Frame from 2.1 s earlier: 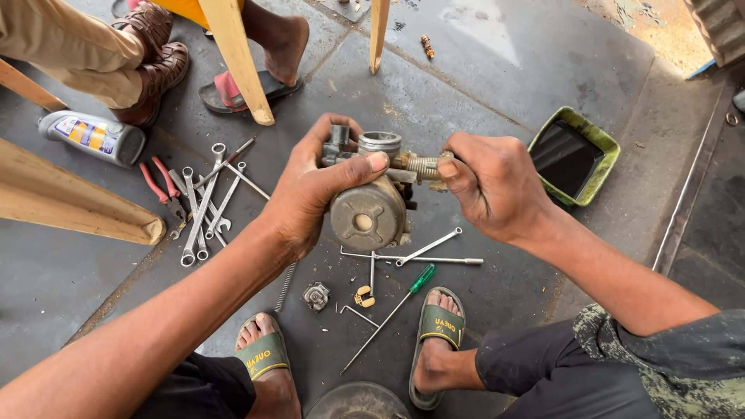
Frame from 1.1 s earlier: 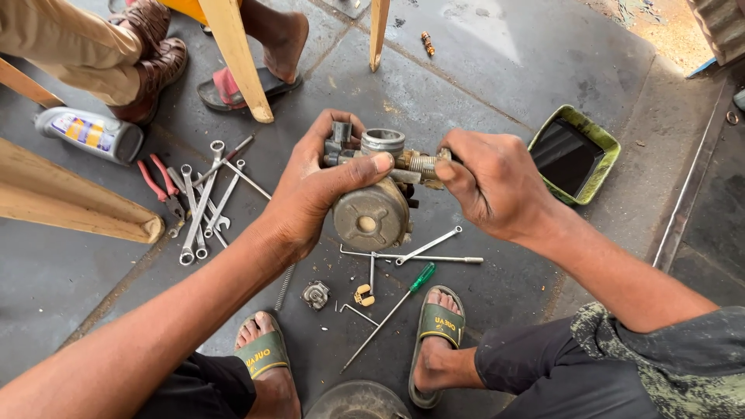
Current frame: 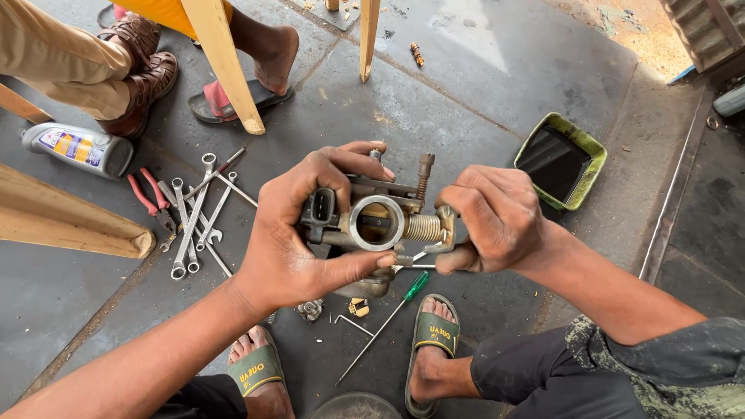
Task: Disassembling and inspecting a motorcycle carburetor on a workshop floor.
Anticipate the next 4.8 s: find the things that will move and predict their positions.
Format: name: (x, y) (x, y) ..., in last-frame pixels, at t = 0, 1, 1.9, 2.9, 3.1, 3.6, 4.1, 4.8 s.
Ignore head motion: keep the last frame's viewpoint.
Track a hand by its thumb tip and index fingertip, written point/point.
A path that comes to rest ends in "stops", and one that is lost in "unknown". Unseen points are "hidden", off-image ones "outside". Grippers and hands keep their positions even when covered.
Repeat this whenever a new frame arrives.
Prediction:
metal carburetor body: (367, 227) (365, 229) (361, 226) (355, 222) (354, 223) (350, 223) (349, 220) (351, 214)
metal throttle cable pulley: (447, 228) (440, 227) (445, 221) (433, 194) (435, 194) (434, 196) (426, 197) (427, 194)
left hand: (394, 261)/(337, 216) (389, 254)/(337, 217) (386, 250)/(333, 213) (375, 189)/(343, 182) (373, 186)/(343, 181) (369, 183)/(341, 181) (366, 183)/(336, 179) (377, 194)/(332, 179)
right hand: (434, 276)/(447, 202) (420, 271)/(438, 199) (431, 266)/(447, 194) (426, 216)/(437, 187) (428, 222)/(438, 181) (418, 230)/(439, 174) (410, 225)/(429, 171) (444, 190)/(421, 160)

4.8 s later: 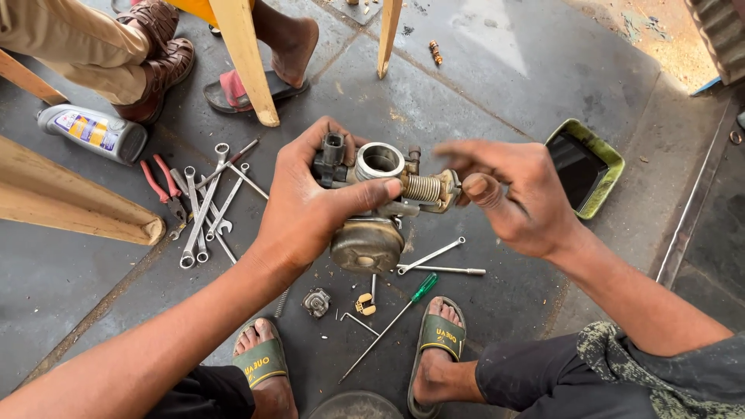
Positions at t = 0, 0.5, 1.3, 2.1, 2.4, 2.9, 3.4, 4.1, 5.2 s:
metal carburetor body: (369, 207) (370, 209) (355, 215) (355, 213) (365, 198) (377, 189) (374, 186) (373, 203) (371, 214)
metal throttle cable pulley: (447, 191) (448, 190) (427, 206) (425, 204) (430, 176) (430, 164) (431, 159) (442, 182) (442, 180)
left hand: (398, 188)/(352, 171) (395, 188)/(361, 171) (371, 178)/(363, 166) (371, 176)/(361, 158) (371, 152)/(365, 149) (372, 141)/(366, 146) (364, 143)/(366, 139) (381, 271)/(350, 135) (391, 294)/(335, 150)
right hand: (467, 187)/(441, 156) (440, 215)/(444, 186) (419, 230)/(435, 186) (414, 222)/(430, 177) (420, 193)/(424, 156) (431, 180)/(426, 157) (426, 183)/(427, 144) (436, 204)/(449, 165) (435, 206)/(436, 163)

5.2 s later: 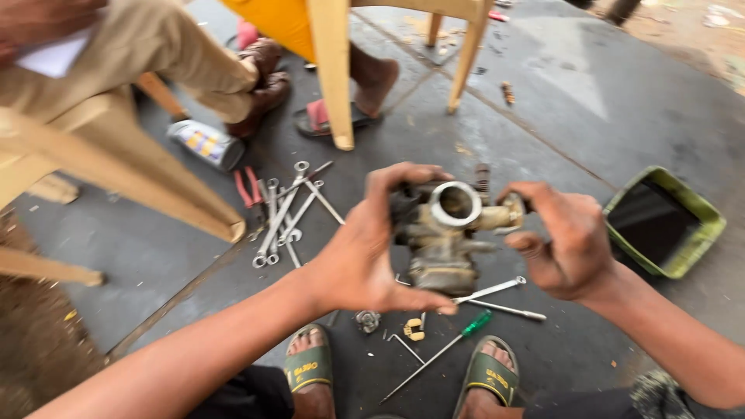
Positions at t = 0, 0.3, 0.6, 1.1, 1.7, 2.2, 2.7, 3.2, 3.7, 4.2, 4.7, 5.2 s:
metal carburetor body: (443, 236) (434, 231) (415, 238) (430, 269) (441, 294) stops
metal throttle cable pulley: (513, 213) (491, 199) (469, 211) (484, 238) (489, 251) (488, 250) (485, 245) (487, 246) (495, 245) (494, 241) (491, 255) (490, 255)
left hand: (453, 313)/(419, 176) (440, 198)/(435, 175) (446, 211)/(440, 195) (472, 249)/(467, 219) (486, 271)/(474, 239) (481, 268)/(469, 250) (476, 257)/(469, 242) stops
right hand: (505, 237)/(508, 195) (483, 212)/(492, 188) (462, 224)/(480, 209) (473, 275)/(482, 211) (481, 284)/(486, 219) (478, 284)/(483, 220) (478, 270)/(485, 222) (485, 279)/(486, 223) (489, 273)/(491, 231) (493, 267)/(498, 225) (490, 277)/(491, 236) (492, 276)/(495, 240)

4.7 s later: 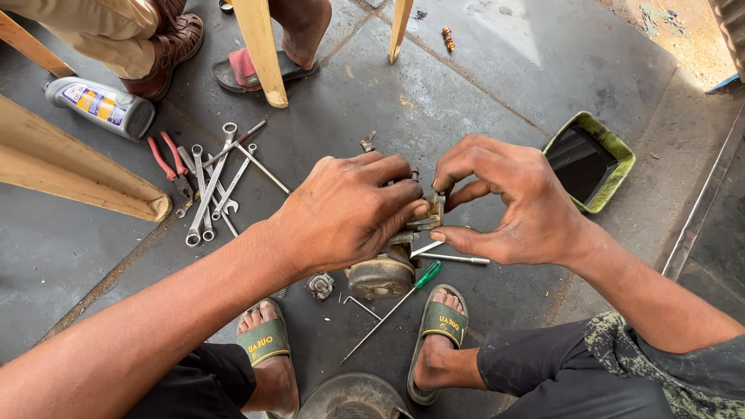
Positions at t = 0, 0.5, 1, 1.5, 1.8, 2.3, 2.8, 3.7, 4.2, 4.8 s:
metal throttle cable pulley: (435, 209) (434, 209) (441, 201) (444, 207) (445, 209) (469, 183) (475, 218) (449, 202) (455, 209) (443, 213)
left hand: (423, 215)/(413, 202) (422, 216)/(411, 201) (421, 214)/(406, 203) (422, 219)/(412, 200) (424, 221)/(409, 204) (407, 227)/(402, 193) (414, 233)/(405, 196) (410, 223)/(402, 193) (418, 219)/(401, 203) (419, 211)/(411, 205)
right hand: (436, 232)/(434, 189) (438, 232)/(438, 192) (439, 227)/(438, 186) (445, 231)/(438, 188) (447, 234)/(442, 195) (478, 200)/(454, 170) (433, 230)/(434, 214) (458, 228)/(430, 187) (455, 219)/(452, 189) (448, 212)/(449, 213)

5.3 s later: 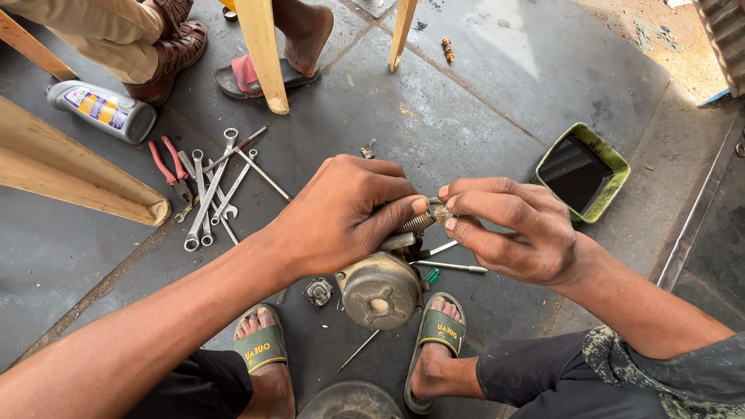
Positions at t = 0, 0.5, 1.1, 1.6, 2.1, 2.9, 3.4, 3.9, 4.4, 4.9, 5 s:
left hand: (426, 204)/(407, 214) (429, 204)/(410, 213) (432, 209)/(412, 212) (432, 212)/(409, 215) (435, 220)/(412, 216) (431, 212)/(411, 208) (430, 214)/(411, 209) (434, 223)/(406, 221) stops
right hand: (446, 223)/(452, 226) (449, 240)/(458, 215) (457, 239)/(461, 216) (457, 242)/(459, 210) (457, 245)/(457, 210) (461, 231)/(450, 196) (488, 212)/(456, 180) (458, 199)/(454, 209) (450, 193)/(451, 229) (458, 234)/(433, 201) (456, 240)/(433, 212)

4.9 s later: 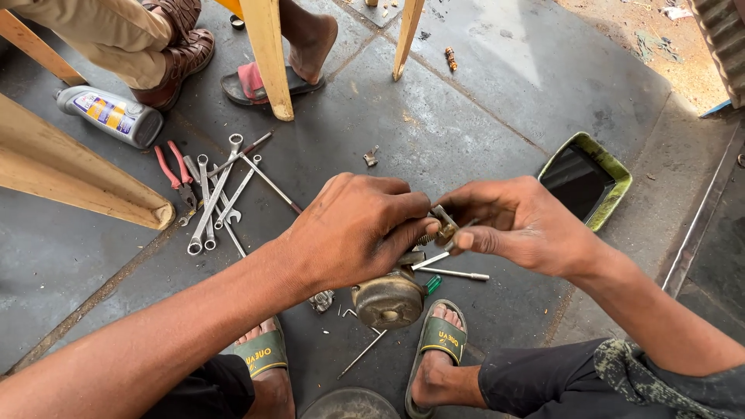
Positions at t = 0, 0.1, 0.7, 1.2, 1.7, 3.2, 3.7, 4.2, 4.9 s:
metal throttle cable pulley: (445, 225) (445, 224) (445, 226) (447, 227) (449, 228) (458, 234) (452, 233) (452, 228) (448, 228)
left hand: (429, 230)/(422, 222) (431, 231)/(419, 225) (429, 232)/(405, 229) (429, 232)/(411, 228) (437, 234)/(414, 231) (437, 238)/(411, 231) (434, 233)/(408, 227) stops
right hand: (458, 241)/(433, 208) (456, 247)/(434, 219) (454, 237)/(447, 231) (454, 238)/(452, 243) (459, 243)/(465, 246) (458, 207)/(456, 251) (455, 224)/(452, 228) (459, 200)/(458, 251) (452, 194)/(460, 253)

